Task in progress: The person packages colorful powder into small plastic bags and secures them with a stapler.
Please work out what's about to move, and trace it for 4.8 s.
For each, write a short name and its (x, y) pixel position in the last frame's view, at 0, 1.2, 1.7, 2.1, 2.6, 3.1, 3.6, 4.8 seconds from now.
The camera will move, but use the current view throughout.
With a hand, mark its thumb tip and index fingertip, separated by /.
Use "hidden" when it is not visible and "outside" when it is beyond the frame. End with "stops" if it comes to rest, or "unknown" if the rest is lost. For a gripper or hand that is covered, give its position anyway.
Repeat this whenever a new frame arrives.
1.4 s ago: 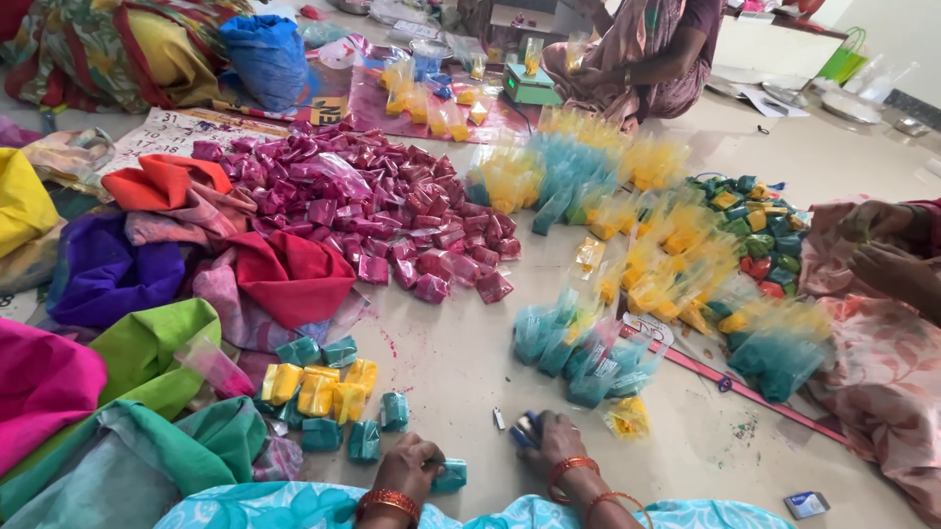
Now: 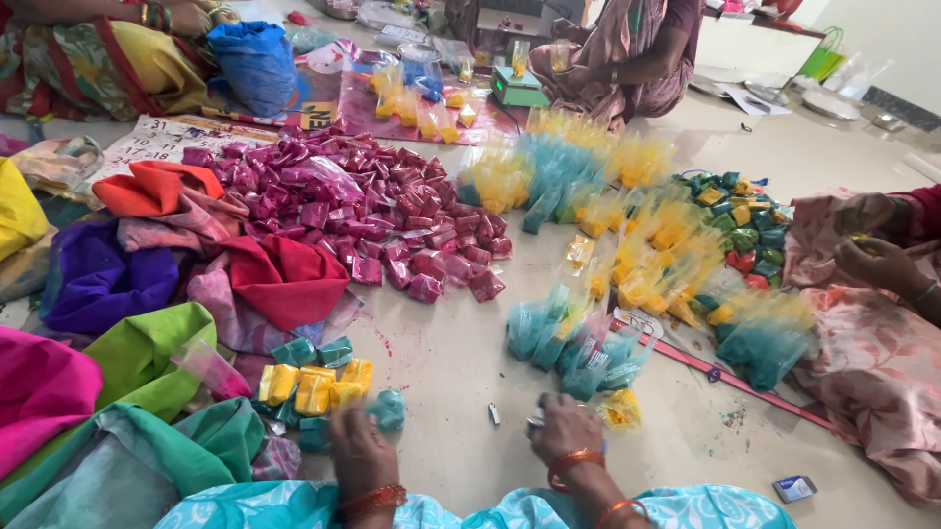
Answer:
blue stapler: (537, 422) (539, 493) stops
folded teal powder packet: (385, 410) (379, 375) stops
clear bag of teal powder: (525, 334) (459, 449) (467, 456) (484, 444) (500, 463) (516, 461) (526, 467) (546, 470)
left hand: (387, 416)/(388, 412) (414, 446)/(415, 430) (426, 421)/(466, 419) (460, 431)/(456, 404) (479, 437)/(492, 423) (491, 439)/(506, 426) (504, 449)/(513, 424) (519, 449)/(518, 441)
right hand: (526, 433)/(534, 404) (469, 455)/(471, 432) (505, 453)/(506, 438) (518, 414)/(513, 381) (527, 422)/(533, 413) (540, 427)/(540, 415) (540, 420)/(541, 407) (537, 413)/(542, 402)

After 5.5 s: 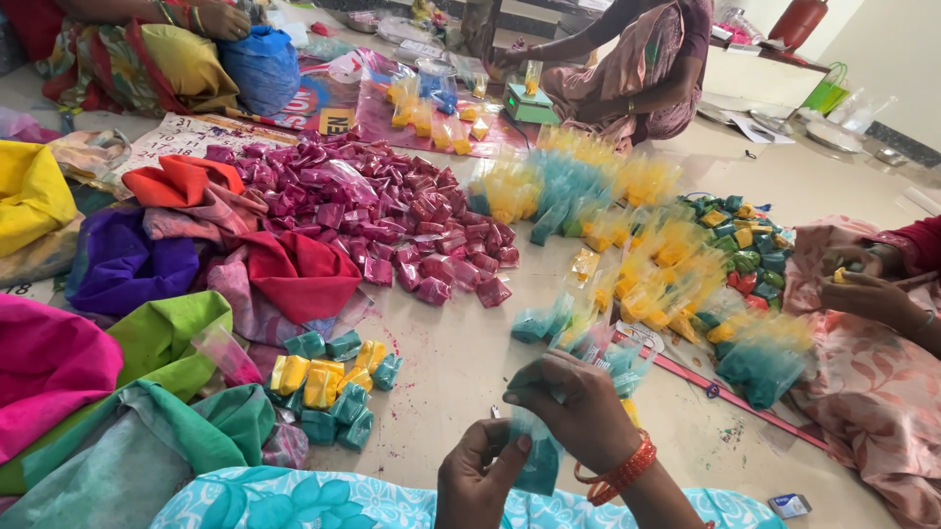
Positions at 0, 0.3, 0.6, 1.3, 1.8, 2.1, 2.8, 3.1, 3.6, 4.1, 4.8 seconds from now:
clear bag of teal powder: (534, 454) (508, 431) (490, 424) (473, 433) (449, 407) (431, 411) (436, 418) (454, 428) (455, 434) (450, 437) (453, 442)
left hand: (522, 440)/(515, 422) (493, 425)/(499, 424) (485, 422)/(490, 417) (467, 414)/(473, 403) (447, 397)/(449, 392) (423, 401)/(423, 394) (440, 414)/(439, 409) (451, 431)/(441, 423) (444, 439)/(437, 433) stops
right hand: (514, 399)/(521, 390) (543, 373)/(548, 338) (512, 439)/(527, 423) (527, 432)/(519, 413) (463, 411)/(466, 386) (466, 428)/(448, 417) (447, 431)/(453, 404) (465, 429)/(470, 420) (458, 442)/(467, 433) (461, 442)/(473, 434) (458, 443)/(464, 434)

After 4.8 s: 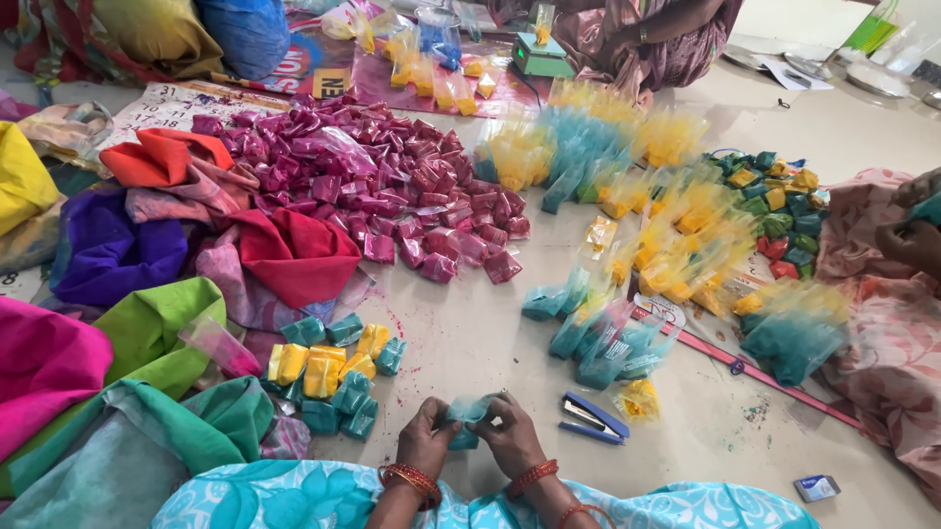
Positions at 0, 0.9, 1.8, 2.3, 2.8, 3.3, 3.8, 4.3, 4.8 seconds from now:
clear bag of teal powder: (466, 423) (473, 425) (471, 430) (470, 430) (471, 436) (472, 439) (474, 442) (480, 445) (472, 443)
left hand: (459, 425)/(450, 417) (457, 436)/(450, 426) (476, 444)/(475, 428) (469, 433)/(461, 422) (461, 440)/(448, 432) (462, 444)/(453, 432) (465, 424)/(462, 426) (458, 413)/(465, 422) (461, 422)/(462, 417)
right hand: (470, 425)/(477, 415) (491, 430)/(489, 420) (474, 434)/(476, 424) (476, 435)/(481, 410) (477, 442)/(489, 434) (481, 440)/(492, 434) (481, 424)/(482, 418) (492, 422)/(483, 416) (488, 424)/(482, 409)

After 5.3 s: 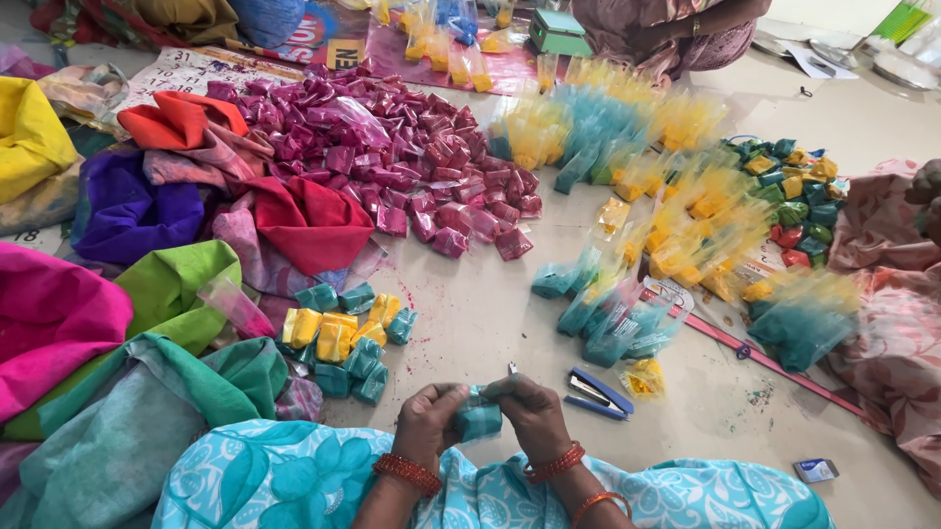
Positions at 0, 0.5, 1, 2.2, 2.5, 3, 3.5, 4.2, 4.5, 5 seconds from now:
blue stapler: (598, 394) (598, 394) (598, 394) (598, 394) (598, 394) (615, 401) (532, 383) (537, 407) (511, 413) (575, 415)
clear bag of teal powder: (478, 416) (478, 414) (475, 412) (473, 407) (472, 410) (476, 409) (483, 414) (486, 416) (490, 418) (373, 292)
left hand: (458, 389)/(463, 387) (466, 398)/(467, 388) (462, 392)/(464, 396) (467, 411)/(467, 400) (468, 403)/(466, 400) (467, 405)/(465, 403) (470, 408)/(469, 409) (471, 415)/(479, 414) (470, 418)/(479, 414) (457, 406)/(459, 380)
right hand: (497, 400)/(490, 395) (499, 401)/(489, 382) (496, 405)/(490, 392) (484, 417)/(480, 405) (480, 414)/(485, 407) (567, 407)/(577, 376) (520, 399)/(532, 365) (496, 425)/(489, 402) (503, 427)/(492, 402) (565, 303)/(581, 273)

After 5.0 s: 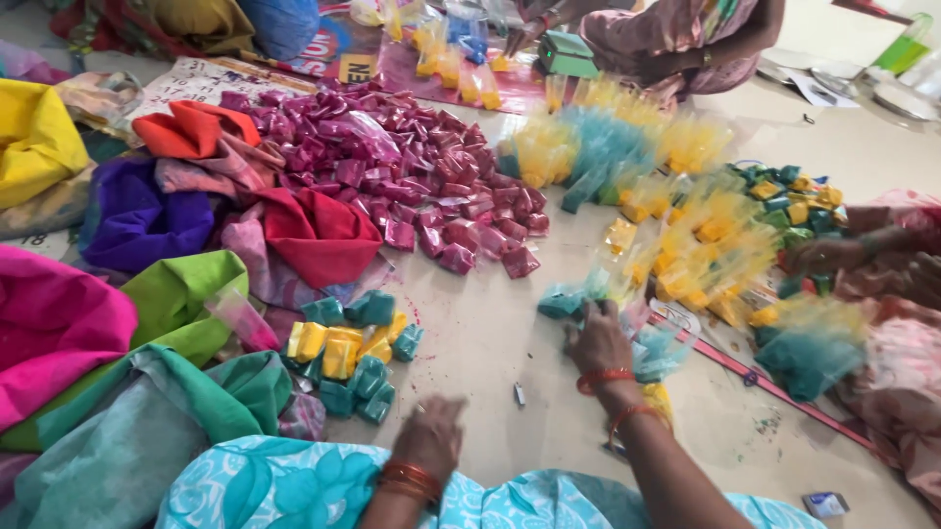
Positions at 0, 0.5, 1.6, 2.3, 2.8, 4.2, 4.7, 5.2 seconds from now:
blue stapler: (580, 444) (646, 448) stops
clear bag of teal powder: (562, 300) (528, 326) (497, 418) (484, 403) (499, 414) (534, 445) (511, 422) (520, 430)
left hand: (456, 429)/(459, 402) (469, 387)/(466, 385) (418, 394)/(435, 394) (447, 393)/(462, 382) (475, 403)/(491, 388) (529, 430)/(533, 425) (480, 403)/(492, 395) (496, 410)/(512, 408)
right hand: (568, 326)/(586, 296) (545, 305)/(545, 305) (490, 418)/(502, 400) (512, 387)/(515, 376) (524, 407)/(520, 401) (529, 397)/(530, 388) (540, 428)/(531, 402) (553, 390)/(558, 370)

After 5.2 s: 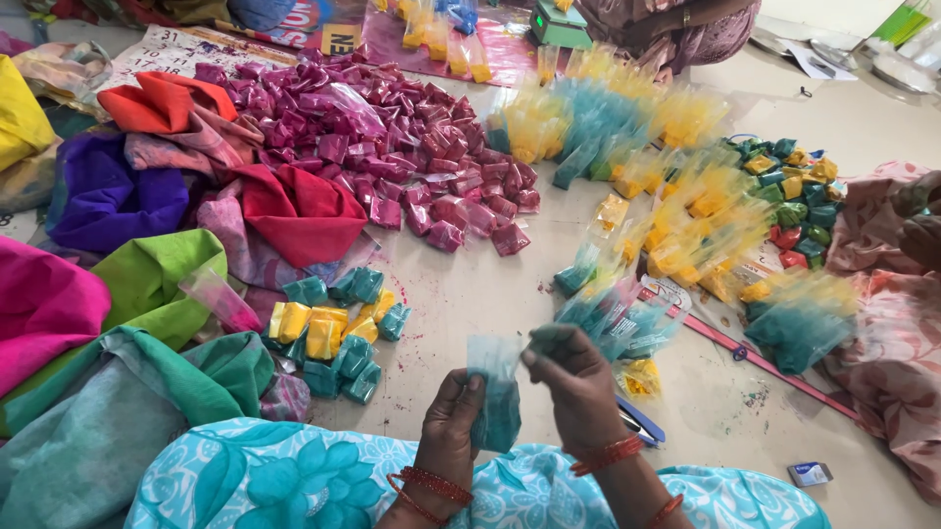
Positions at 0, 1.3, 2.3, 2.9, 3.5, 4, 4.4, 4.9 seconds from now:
clear bag of teal powder: (494, 400) (470, 390) (456, 392) (465, 386) (469, 385) (454, 385) (455, 384) (472, 382)
left hand: (471, 380)/(488, 378) (450, 372)/(461, 365) (425, 366)/(443, 359) (452, 375)/(463, 365) (468, 383)/(461, 377) (438, 372)/(445, 355) (433, 370)/(438, 350) (462, 379)/(463, 370)
right hand: (529, 359)/(535, 338) (486, 394)/(506, 370) (494, 386)/(486, 376) (480, 399)/(492, 374) (495, 385)/(494, 368) (484, 393)/(477, 383) (493, 388)/(475, 383) (483, 393)/(489, 384)

